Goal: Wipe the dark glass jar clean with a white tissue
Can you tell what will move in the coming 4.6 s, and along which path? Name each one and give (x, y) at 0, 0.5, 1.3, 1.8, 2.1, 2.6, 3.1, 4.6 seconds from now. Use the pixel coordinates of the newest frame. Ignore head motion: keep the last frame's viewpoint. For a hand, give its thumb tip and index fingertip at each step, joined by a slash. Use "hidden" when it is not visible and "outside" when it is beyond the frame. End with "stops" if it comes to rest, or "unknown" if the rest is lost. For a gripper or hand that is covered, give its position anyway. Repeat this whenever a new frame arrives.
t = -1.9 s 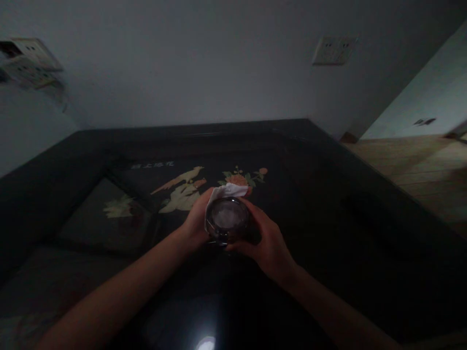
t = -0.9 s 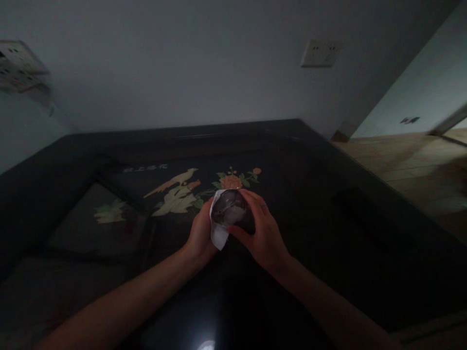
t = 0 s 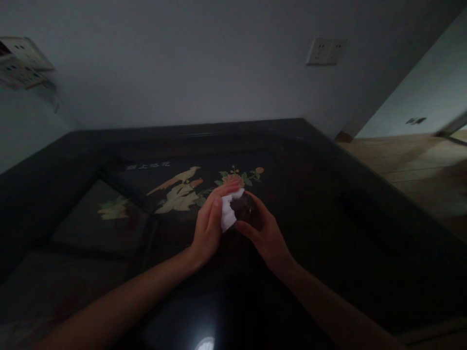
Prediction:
dark glass jar: (239, 208) (227, 218) (239, 216) (228, 219) (227, 217) (244, 219) (223, 220) (240, 217)
white tissue: (228, 210) (216, 196) (226, 213) (222, 197) (214, 201) (232, 222) (208, 199) (228, 216)
left hand: (223, 196)/(238, 190) (217, 190)/(231, 190) (219, 195)/(228, 198) (225, 191)/(237, 193) (221, 187)/(234, 194) (223, 214)/(244, 210) (228, 188)/(243, 199) (221, 205)/(242, 202)
right hand: (233, 221)/(239, 194) (222, 244)/(238, 195) (225, 236)/(240, 202) (225, 238)/(239, 206) (228, 237)/(236, 204) (231, 234)/(240, 203) (220, 248)/(237, 204) (225, 238)/(241, 208)

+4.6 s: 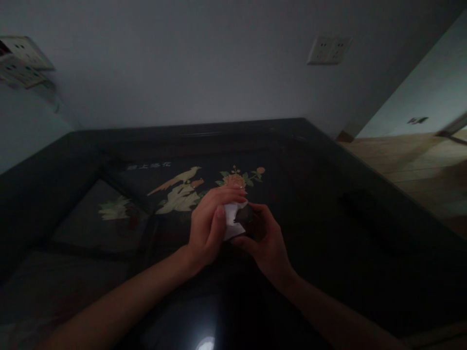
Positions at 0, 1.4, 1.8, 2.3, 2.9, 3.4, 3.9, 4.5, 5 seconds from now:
dark glass jar: (242, 219) (243, 220) (231, 224) (229, 222) (239, 222) (252, 204) (256, 208) (275, 203) hidden
white tissue: (231, 219) (228, 220) (224, 203) (222, 196) (222, 212) (228, 200) (223, 189) (255, 216) (254, 222)
left hand: (224, 207)/(245, 204) (218, 208)/(244, 204) (228, 193)/(245, 198) (221, 193)/(237, 195) (211, 204)/(233, 196) (243, 211)/(232, 179) (223, 191)/(233, 182) (243, 235)/(270, 209) (247, 248)/(280, 215)
right hand: (228, 241)/(244, 210) (230, 243)/(245, 208) (225, 244)/(242, 211) (227, 246)/(242, 206) (233, 248)/(248, 205) (270, 202)/(258, 195) (274, 195)/(255, 195) (299, 188)/(263, 185) unknown

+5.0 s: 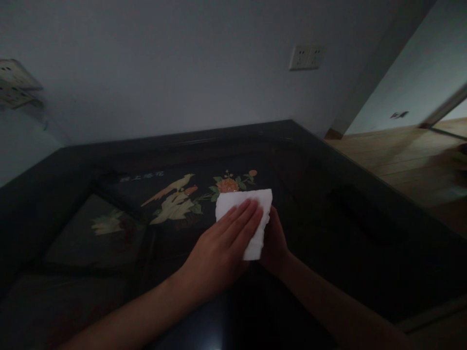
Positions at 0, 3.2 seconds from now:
left hand: (240, 247)/(267, 213) (241, 237)/(257, 208)

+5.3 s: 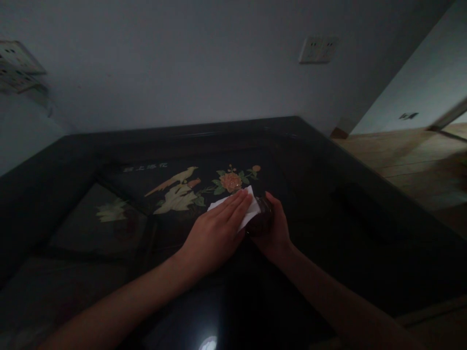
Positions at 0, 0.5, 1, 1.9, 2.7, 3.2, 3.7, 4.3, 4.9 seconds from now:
dark glass jar: (259, 216) hidden hidden (266, 203) (259, 214) (263, 205) (261, 216) (260, 211) (259, 207)
white tissue: (244, 206) (249, 216) (250, 223) (250, 214) (243, 204) (251, 223) (250, 211) (254, 223) (245, 227)
left hand: (240, 222)/(254, 197) (243, 232)/(258, 209) (253, 243)/(272, 215) (244, 229)/(258, 208) (240, 220)/(254, 199) (243, 234)/(258, 214) (247, 227)/(260, 204) (254, 241)/(270, 218) (247, 240)/(260, 217)

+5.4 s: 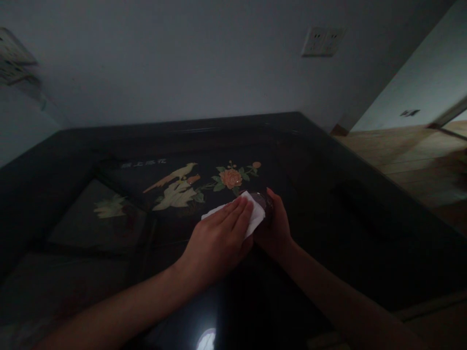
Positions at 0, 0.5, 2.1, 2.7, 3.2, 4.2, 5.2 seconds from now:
dark glass jar: (261, 208) (263, 212) hidden (286, 172) (277, 177) (282, 173) (286, 183)
white tissue: (247, 215) (251, 211) (253, 208) (260, 237) (261, 239) (253, 225) (299, 221)
left hand: (247, 229)/(256, 207) (249, 230)/(259, 205) (244, 220)/(256, 208) (256, 223)/(259, 226) (255, 225)/(261, 216) (241, 213)/(238, 190) (285, 231)/(277, 198)

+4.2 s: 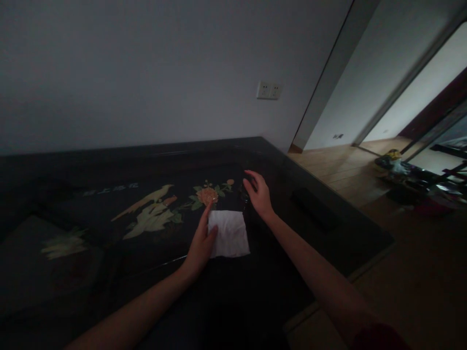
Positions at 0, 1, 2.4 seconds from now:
white tissue: (228, 233) (265, 224) (264, 222)
left hand: (218, 223)/(215, 204) (255, 234)/(247, 208) (262, 233)/(253, 212)
right hand: (244, 181)/(244, 173) (276, 231)/(263, 209) unknown

